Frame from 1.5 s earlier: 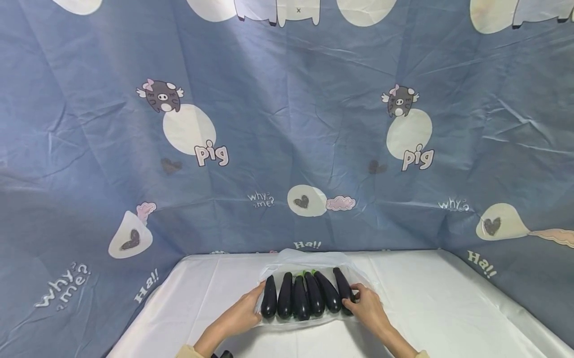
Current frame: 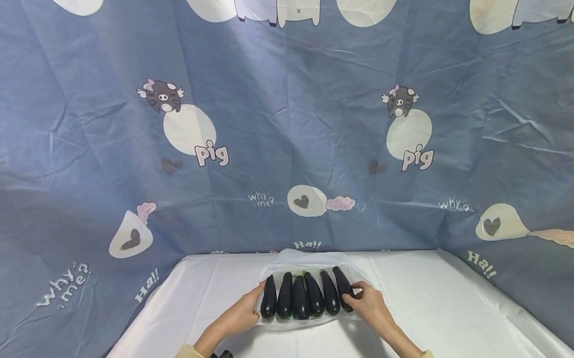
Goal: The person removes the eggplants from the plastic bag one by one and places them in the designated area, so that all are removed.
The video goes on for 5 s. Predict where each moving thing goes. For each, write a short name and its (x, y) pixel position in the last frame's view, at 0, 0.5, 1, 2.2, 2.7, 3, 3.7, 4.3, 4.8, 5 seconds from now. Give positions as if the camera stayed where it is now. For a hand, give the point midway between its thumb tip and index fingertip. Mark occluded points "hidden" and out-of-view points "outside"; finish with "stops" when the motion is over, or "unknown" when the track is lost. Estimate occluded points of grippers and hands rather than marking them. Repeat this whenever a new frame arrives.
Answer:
dark purple eggplant: (343, 288) (340, 289) (337, 291) (354, 270) (372, 262) (379, 265) (386, 275) (386, 280) stops
right hand: (342, 291) (339, 291) (337, 294) (358, 273) (377, 266) (384, 267) (391, 276) (389, 280) (389, 286) (389, 286)

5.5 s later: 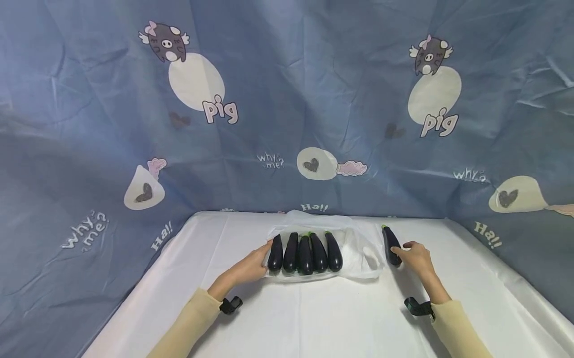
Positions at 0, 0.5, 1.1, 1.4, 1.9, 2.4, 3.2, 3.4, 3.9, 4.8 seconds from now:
right hand: (394, 247) (395, 242) (387, 233) (380, 232) (367, 235) (354, 240) (338, 241) (335, 242) (332, 248) (330, 252)

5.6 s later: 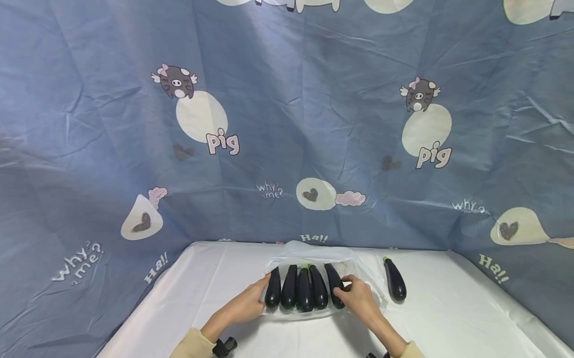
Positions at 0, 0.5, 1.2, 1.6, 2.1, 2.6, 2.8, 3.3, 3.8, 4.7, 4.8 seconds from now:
dark purple eggplant: (335, 285) (334, 286) (332, 289) (335, 284) (348, 273) (363, 265) (368, 263) (380, 265) (392, 264) (409, 271) (410, 272)
right hand: (333, 285) (332, 285) (331, 287) (333, 282) (348, 273) (364, 265) (368, 263) (380, 264) (393, 264) (410, 269) (411, 271)

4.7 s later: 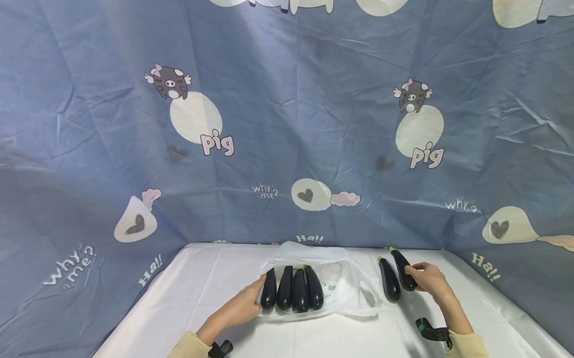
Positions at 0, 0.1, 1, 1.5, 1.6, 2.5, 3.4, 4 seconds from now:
dark purple eggplant: (404, 271) (405, 272) (405, 281) stops
right hand: (405, 269) (405, 270) (406, 279) (406, 280) (406, 280) (407, 278) (360, 268) (335, 274)

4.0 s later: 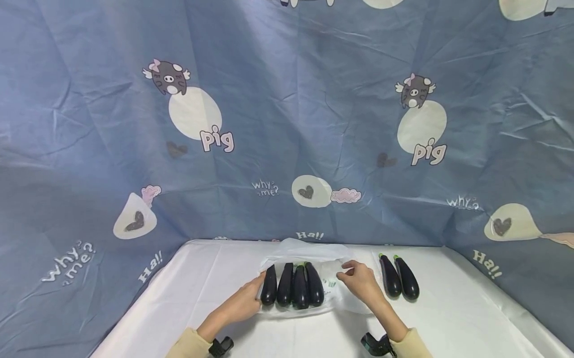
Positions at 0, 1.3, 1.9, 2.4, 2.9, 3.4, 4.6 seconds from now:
dark purple eggplant: (316, 285) (314, 284) (315, 284) (316, 284) (319, 286) (323, 288) (335, 289)
right hand: (335, 271) (311, 285) (312, 285) (314, 286) (318, 286) (321, 289) (337, 290)

